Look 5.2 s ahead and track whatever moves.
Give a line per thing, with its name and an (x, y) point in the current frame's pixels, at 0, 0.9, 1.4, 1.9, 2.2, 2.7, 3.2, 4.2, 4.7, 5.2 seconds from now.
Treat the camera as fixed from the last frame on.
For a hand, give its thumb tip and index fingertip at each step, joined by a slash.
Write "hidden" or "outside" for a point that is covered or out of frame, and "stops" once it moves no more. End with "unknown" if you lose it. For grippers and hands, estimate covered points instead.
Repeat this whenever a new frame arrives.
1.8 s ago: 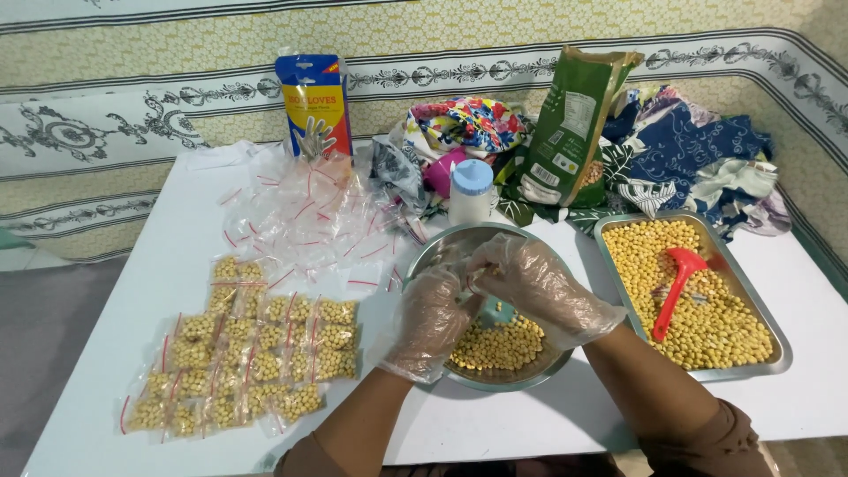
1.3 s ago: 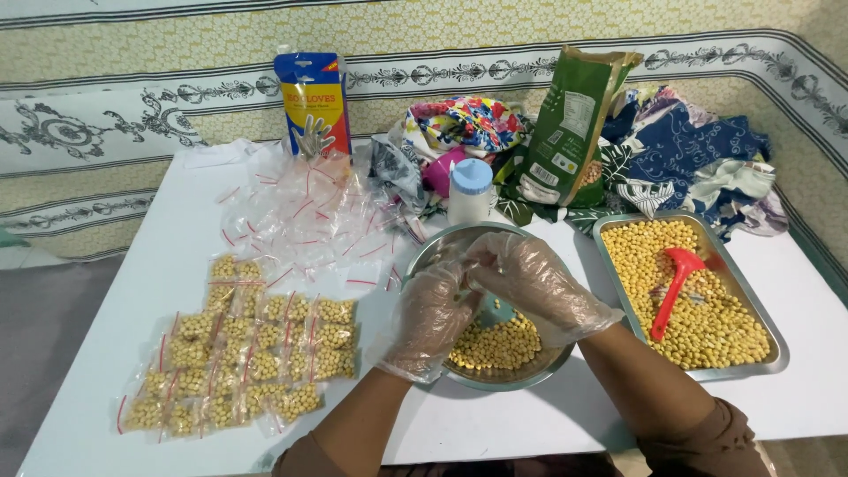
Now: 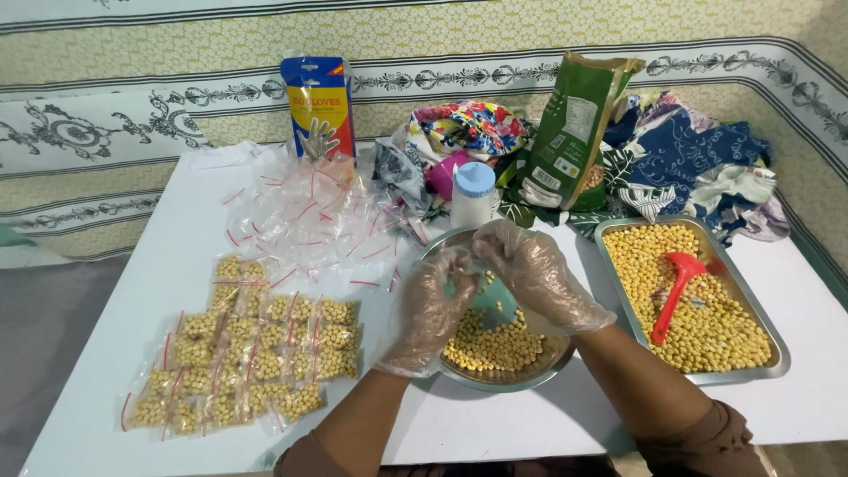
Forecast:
small clear zip bag of soybeans: (462, 272) (445, 276) (460, 278) (461, 280) (468, 277) (471, 270) (467, 275) (472, 279) (467, 279) (447, 269)
left hand: (476, 270)/(464, 266) (467, 264)/(465, 255) (472, 272)/(477, 273) (466, 268)/(473, 271) (485, 290)/(465, 292) (479, 296)/(470, 276) (498, 288)/(477, 264) (493, 303)/(480, 272) (493, 286)/(478, 281) (472, 266)/(461, 250)
right hand: (472, 253)/(472, 246) (481, 311)/(475, 310) (473, 276)/(464, 268) (468, 271)/(454, 262) (476, 260)/(463, 251) (486, 266)/(475, 251) (464, 266)/(457, 264) (475, 265)/(469, 252) (462, 271)/(456, 257) (472, 336)/(480, 316)

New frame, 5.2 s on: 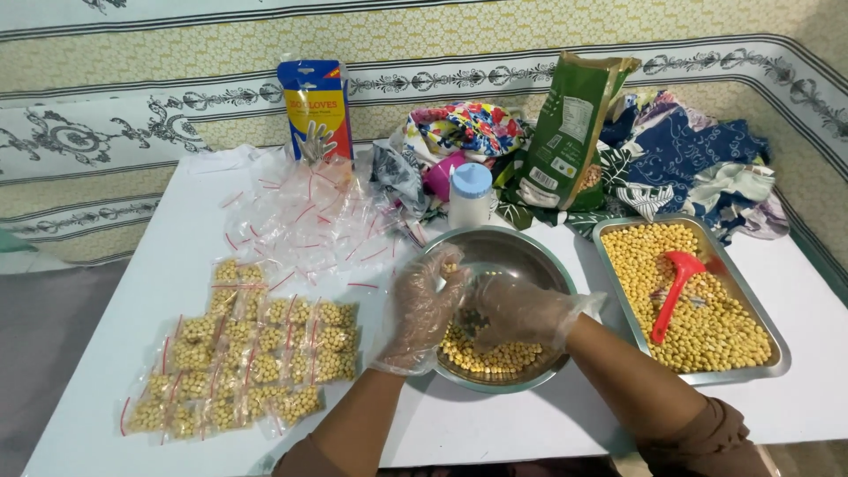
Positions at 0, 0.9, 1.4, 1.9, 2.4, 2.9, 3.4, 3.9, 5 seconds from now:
small clear zip bag of soybeans: (447, 273) (463, 281) (464, 285) (466, 285) (469, 276) (466, 272) (457, 266) (439, 265) (461, 285)
left hand: (472, 270)/(460, 254) (473, 284)/(473, 287) (482, 283)/(477, 296) (486, 288)/(476, 288) (488, 294)/(472, 261) (486, 279)/(474, 265) (496, 282)/(469, 249) (467, 260)/(452, 243) (484, 288)/(477, 282)
right hand: (473, 340)/(481, 320) (492, 272)/(483, 265) (464, 282)/(452, 271) (456, 285)/(452, 274) (482, 260)/(472, 245) (480, 254)/(476, 244) (471, 263)/(466, 254) (476, 263)/(474, 243) (479, 270)/(469, 268)

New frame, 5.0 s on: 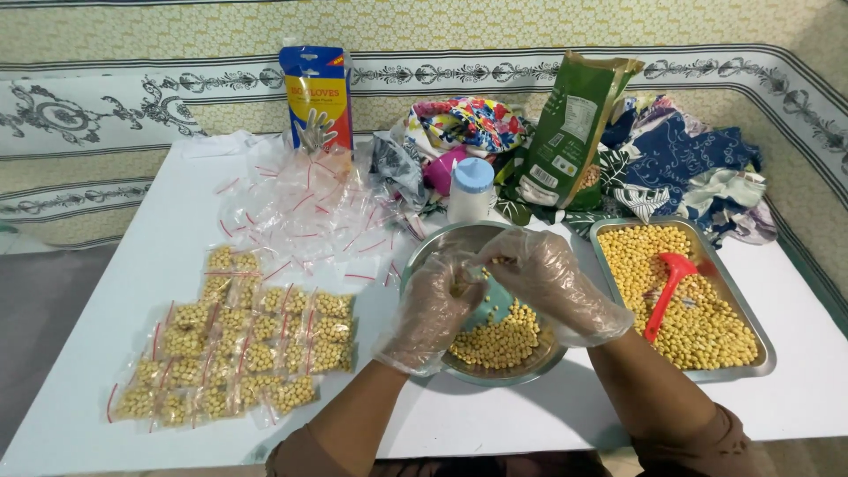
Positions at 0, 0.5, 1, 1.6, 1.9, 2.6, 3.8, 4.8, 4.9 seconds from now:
small clear zip bag of soybeans: (464, 278) (463, 276) (455, 270) (465, 261) (462, 260) (465, 264) (460, 271) (184, 341) (176, 353)
left hand: (487, 282)/(479, 276) (487, 281)/(469, 274) (484, 262)/(475, 254) (471, 265)/(468, 245) (477, 255)/(471, 245) (478, 253)/(468, 248) (459, 267)/(461, 260) (140, 358)/(138, 356) (132, 368)/(132, 366)
right hand: (482, 264)/(472, 262) (480, 258)/(468, 252) (470, 266)/(462, 248) (476, 258)/(472, 251) (476, 251)/(462, 240) (476, 261)/(471, 254) (465, 259)/(473, 258) (161, 372)/(143, 331) (148, 386)/(131, 345)

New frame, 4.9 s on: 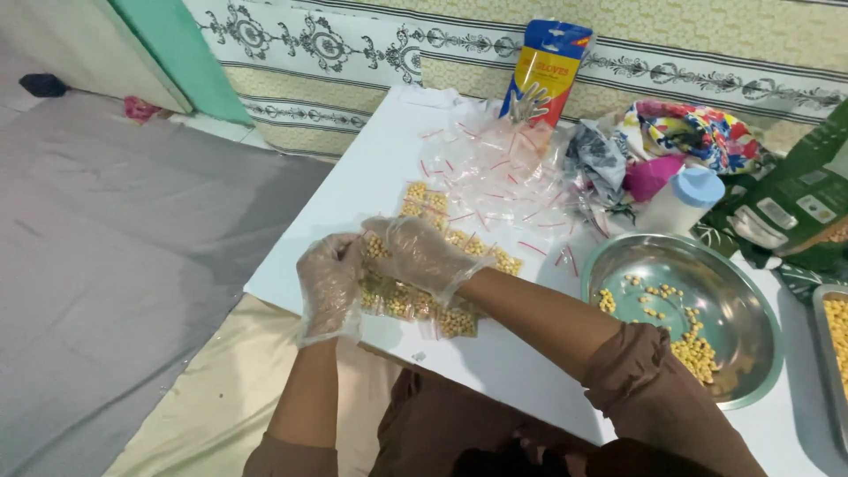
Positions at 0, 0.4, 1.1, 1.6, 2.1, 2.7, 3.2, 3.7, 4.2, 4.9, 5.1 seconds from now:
small clear zip bag of soybeans: (375, 246) (360, 265) (367, 261) stops
small clear zip bag of soybeans: hidden hidden (489, 193) (495, 189) (560, 177) (714, 238) (694, 249) (688, 268) (686, 280) stops
left hand: (364, 241)/(362, 240) (357, 261)/(354, 258) (479, 215)/(488, 209) (495, 195)/(485, 192) (555, 180)/(559, 175) (722, 258)/(692, 201) (704, 274)/(692, 218) (692, 285)/(691, 258) (683, 299)/(677, 277) (677, 308)/(697, 262) (672, 308)/(689, 266)
right hand: (369, 259)/(364, 224) (352, 258)/(353, 251) (483, 202)/(492, 182) (501, 196)/(502, 189) (559, 175)/(569, 171) (726, 239)/(731, 230) (685, 259)/(691, 254) (684, 264)/(682, 262) (693, 281)/(694, 293) (675, 274)/(684, 294) (679, 272)/(683, 294)

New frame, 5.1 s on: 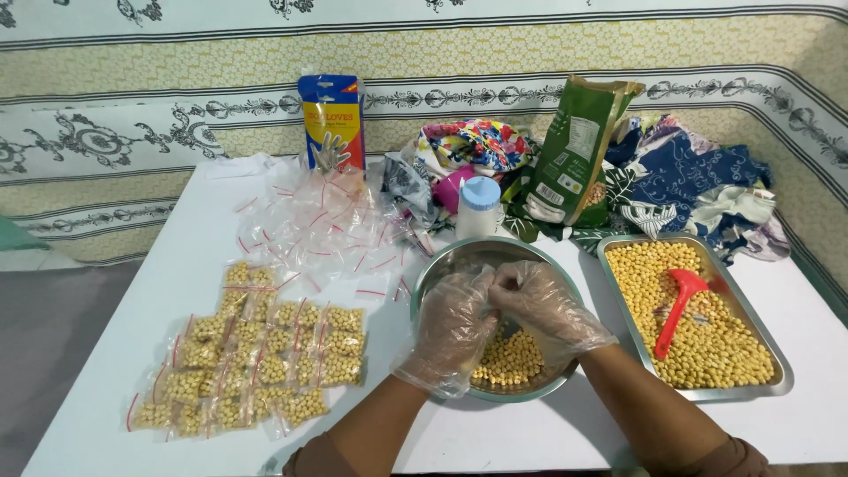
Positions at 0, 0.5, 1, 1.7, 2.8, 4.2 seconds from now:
small clear zip bag of soybeans: (490, 288) (492, 287) (488, 285) (457, 273) (460, 284) (464, 285)
left hand: (492, 318)/(491, 276) (496, 311)/(495, 268) (508, 302)/(495, 269) (487, 277)/(465, 250) (493, 274)/(476, 254) (482, 286)/(479, 273)
right hand: (471, 292)/(483, 309) (479, 285)/(488, 302) (508, 287)/(515, 286) (490, 366)/(491, 352) (476, 284)/(469, 271) (478, 282)/(469, 276)

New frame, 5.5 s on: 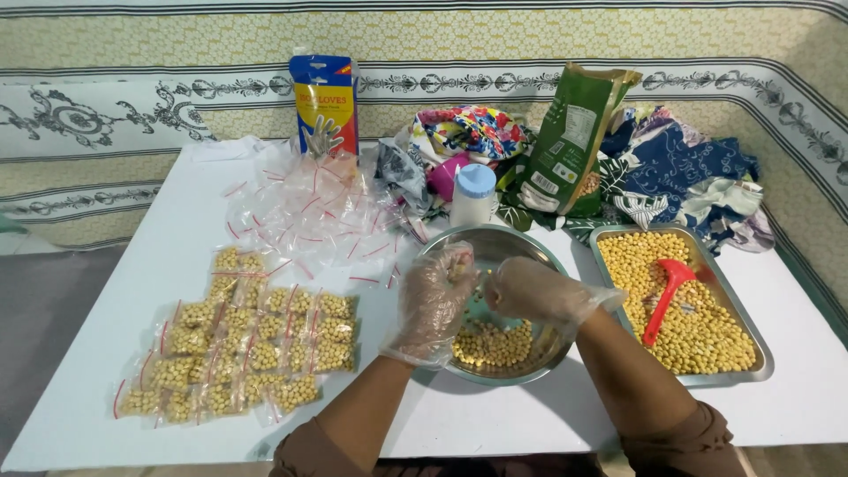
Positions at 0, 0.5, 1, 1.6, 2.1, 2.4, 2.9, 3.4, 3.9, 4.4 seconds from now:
small clear zip bag of soybeans: (458, 266) (471, 275) (471, 272) (461, 272) (439, 254) (447, 255) (452, 267) (471, 277) (470, 274) (465, 271)
left hand: (484, 268)/(472, 258) (485, 287)/(477, 276) (494, 272)/(482, 268) (496, 267)/(484, 259) (471, 251)/(455, 240) (482, 249)/(459, 234) (485, 260)/(469, 252) (518, 266)/(505, 263) (510, 275)/(491, 271) (510, 273)/(491, 262)
right hand: (495, 307)/(493, 308) (480, 272)/(471, 269) (486, 264)/(475, 254) (466, 278)/(463, 278) (472, 316)/(468, 298) (491, 295)/(498, 291) (503, 278)/(496, 271) (479, 270)/(464, 263) (475, 257)/(469, 250) (478, 268)/(474, 266)

